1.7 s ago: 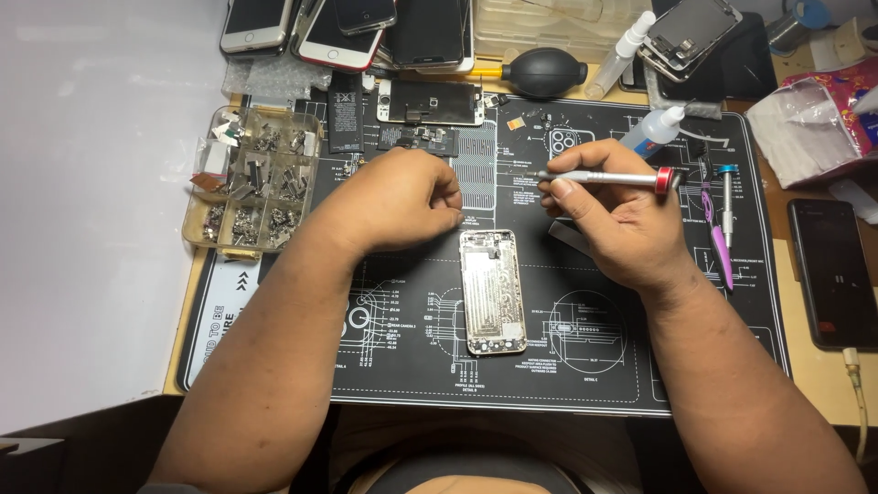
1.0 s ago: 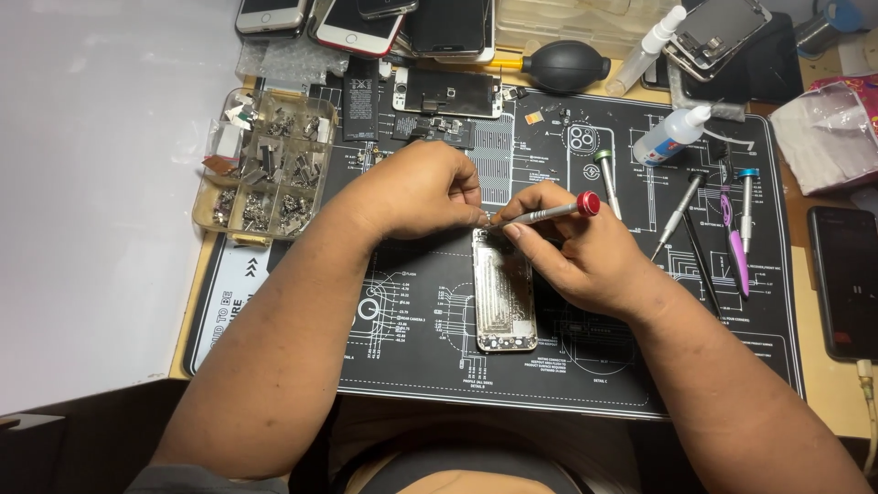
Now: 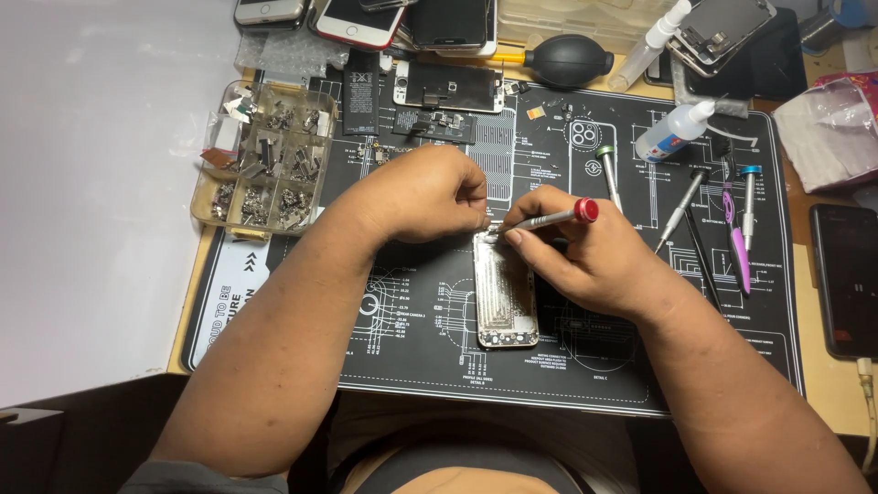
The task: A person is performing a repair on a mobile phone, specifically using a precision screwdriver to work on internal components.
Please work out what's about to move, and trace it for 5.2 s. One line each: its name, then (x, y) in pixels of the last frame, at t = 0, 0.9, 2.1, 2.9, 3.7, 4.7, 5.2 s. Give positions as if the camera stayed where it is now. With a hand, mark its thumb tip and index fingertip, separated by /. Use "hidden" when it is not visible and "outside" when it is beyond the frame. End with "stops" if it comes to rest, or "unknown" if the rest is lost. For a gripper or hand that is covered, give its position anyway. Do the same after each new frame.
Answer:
red-capped silver precision screwdriver: (546, 220) (536, 224) (500, 206) (501, 213) (505, 208) (504, 205) (513, 201)
right hand: (518, 232)/(512, 227) (509, 232)/(502, 226) (489, 229)/(510, 160) (516, 210)/(513, 175) (500, 219)/(520, 170) (509, 203)/(520, 165) (517, 201)/(533, 154)

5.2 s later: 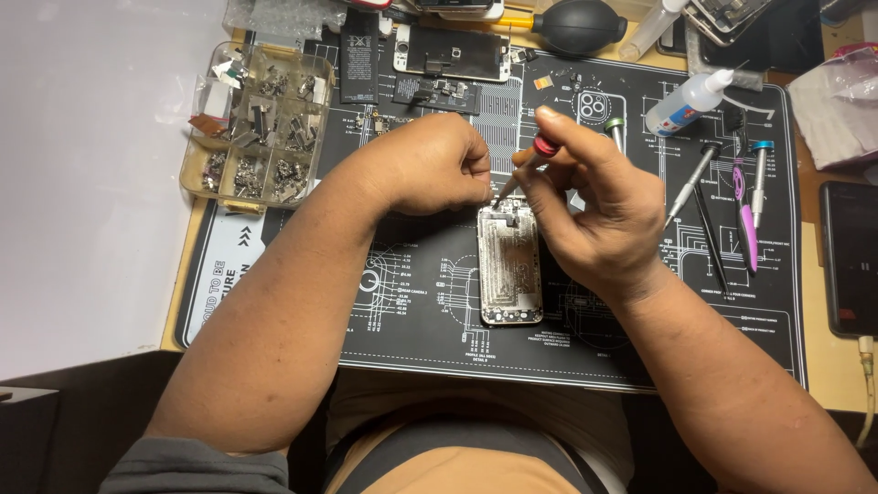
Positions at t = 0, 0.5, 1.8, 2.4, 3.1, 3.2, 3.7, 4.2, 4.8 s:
red-capped silver precision screwdriver: (523, 172) (583, 136) (604, 109) (629, 111) (630, 117) (630, 117) (630, 119) (712, 97) (557, 157)
left hand: (480, 193)/(468, 199) (481, 144)/(477, 168) (477, 116)/(489, 113) (538, 147)/(528, 138) (531, 150)/(524, 145) (531, 151)/(524, 146) (535, 150)/(525, 144) (481, 137)/(473, 149) (469, 235)/(465, 192)
right hand: (526, 171)/(547, 119) (584, 133)/(627, 70) (573, 112)/(568, 112) (608, 114)/(595, 107) (606, 118)/(597, 109) (605, 120)/(596, 111) (602, 124)/(595, 110) (683, 96)/(675, 82) (532, 173)/(520, 171)

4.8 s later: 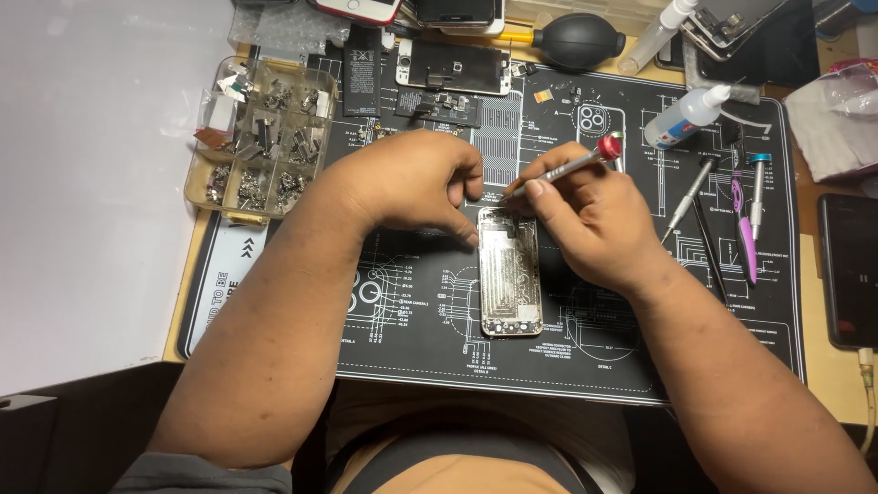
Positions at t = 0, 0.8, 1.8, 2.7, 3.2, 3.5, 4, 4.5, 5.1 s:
red-capped silver precision screwdriver: (560, 172) (540, 181) (508, 179) (501, 177) (499, 176) (501, 175) (611, 127) (574, 145) (626, 132)
left hand: (472, 247)/(468, 205) (478, 250)/(468, 204) (476, 246)/(469, 204) (475, 249)/(465, 204) (473, 247)/(467, 205) (475, 251)/(463, 204) (493, 219)/(487, 213) (471, 202)/(456, 213) (526, 193)/(536, 155)
right hand: (535, 187)/(523, 185) (513, 199)/(505, 194) (494, 181)/(520, 136) (510, 174)/(512, 125) (497, 175)/(511, 128) (496, 187)/(513, 123) (599, 125)/(606, 127) (543, 151)/(550, 148) (600, 129)/(602, 125)

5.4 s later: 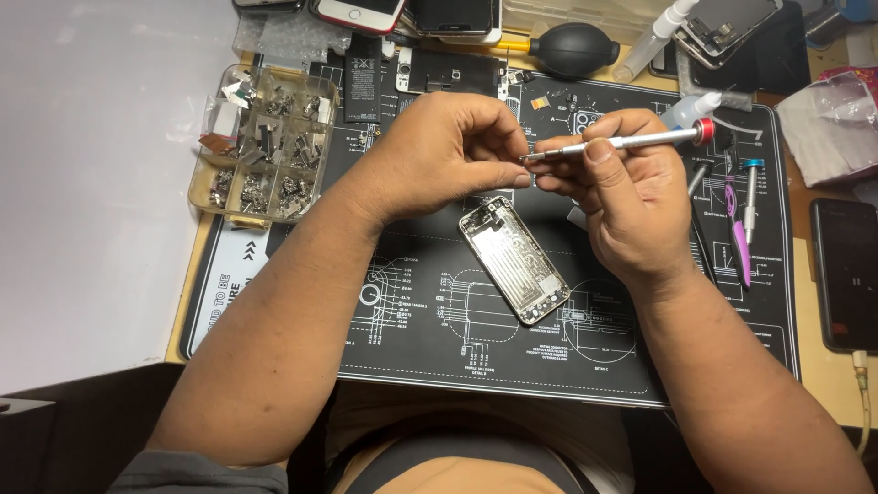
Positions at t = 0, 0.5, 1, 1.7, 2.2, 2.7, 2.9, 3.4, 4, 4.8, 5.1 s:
red-capped silver precision screwdriver: (619, 143) (622, 147) (621, 147) (619, 151) (620, 153) (557, 221) (550, 263) (522, 276) (522, 276) (522, 274) (555, 255)
left hand: (529, 184)/(522, 162) (532, 175)/(522, 165) (529, 176)/(518, 170) (528, 177)/(519, 168) (508, 183)/(510, 166) (452, 210)/(469, 202) (458, 247)/(489, 199) (459, 239)/(496, 193) (460, 238)/(497, 191) (464, 240)/(493, 192) (504, 129)/(504, 162)
right hand: (595, 144)/(594, 133) (596, 148)/(599, 137) (595, 148)/(597, 138) (587, 153)/(594, 143) (592, 155)/(597, 143) (566, 237)/(541, 214) (539, 268)/(541, 242) (523, 272)/(513, 260) (519, 272)/(511, 258) (525, 262)/(519, 249) (550, 256)/(556, 231)

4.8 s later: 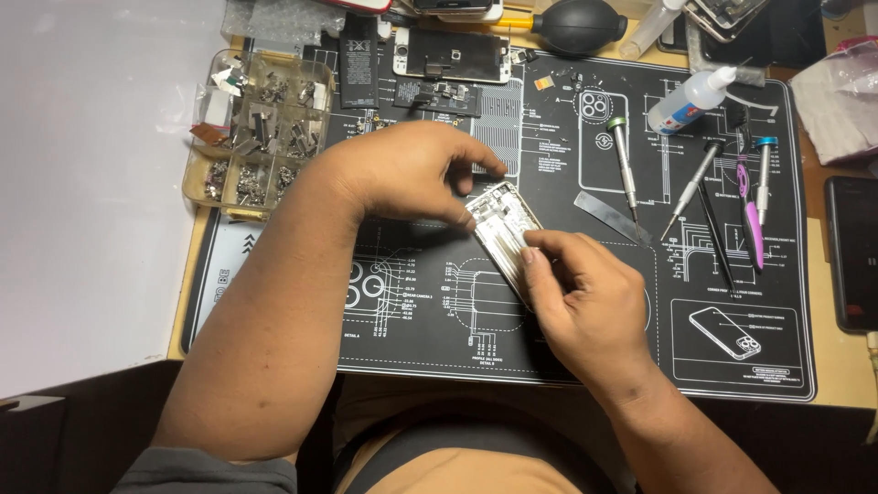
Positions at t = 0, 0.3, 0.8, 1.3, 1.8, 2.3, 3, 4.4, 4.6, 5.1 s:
red-capped silver precision screwdriver: (530, 262) (565, 242) (573, 235) (569, 233) (571, 234) (573, 234) (529, 261) (526, 263) (528, 263) (568, 245)
left hand: (469, 229)/(497, 178) (509, 111)/(510, 146) (536, 144)/(539, 166) (536, 145)/(538, 162) (535, 154)/(537, 161) (539, 152)/(540, 162) (460, 230)/(496, 179) (460, 224)/(498, 182) (461, 205)/(492, 178) (528, 163)/(531, 179)
right hand: (533, 250)/(526, 236) (559, 243)/(565, 217) (567, 231)/(575, 206) (567, 236)/(573, 211) (567, 237)/(571, 212) (575, 230)/(573, 208) (522, 257)/(520, 244) (524, 250)/(518, 245) (528, 247)/(521, 244) (574, 231)/(563, 221)

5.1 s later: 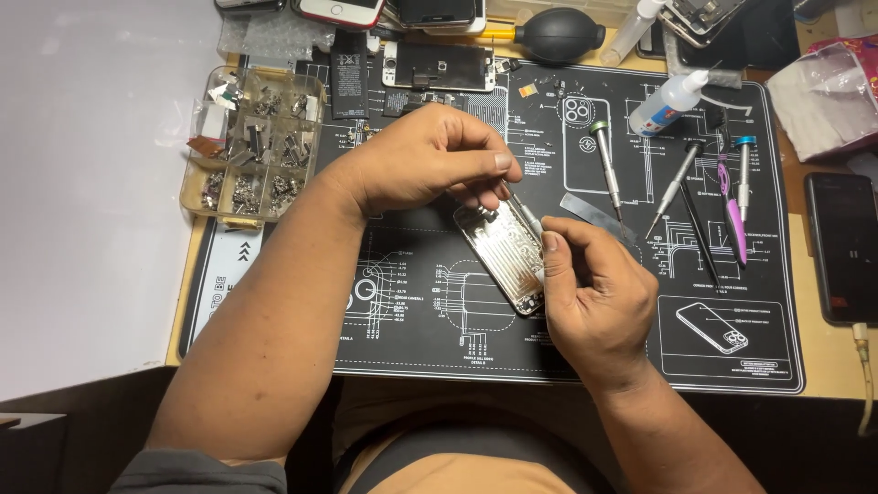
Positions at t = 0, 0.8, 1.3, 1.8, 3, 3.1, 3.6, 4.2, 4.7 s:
red-capped silver precision screwdriver: (551, 243) (561, 237) (556, 237) (556, 238) (517, 263) stops
left hand: (510, 165)/(515, 181) (514, 167)/(518, 171) (515, 162)/(515, 174) (515, 163)/(515, 177) (453, 233)/(483, 182) (455, 231)/(484, 185) stops
right hand: (557, 229)/(547, 220) (567, 227)/(564, 213) (560, 226)/(556, 215) (558, 227)/(557, 216) (508, 255)/(508, 248) (509, 257)/(508, 249) (507, 254)/(506, 249) (493, 255)/(506, 240) (495, 255)/(511, 246)

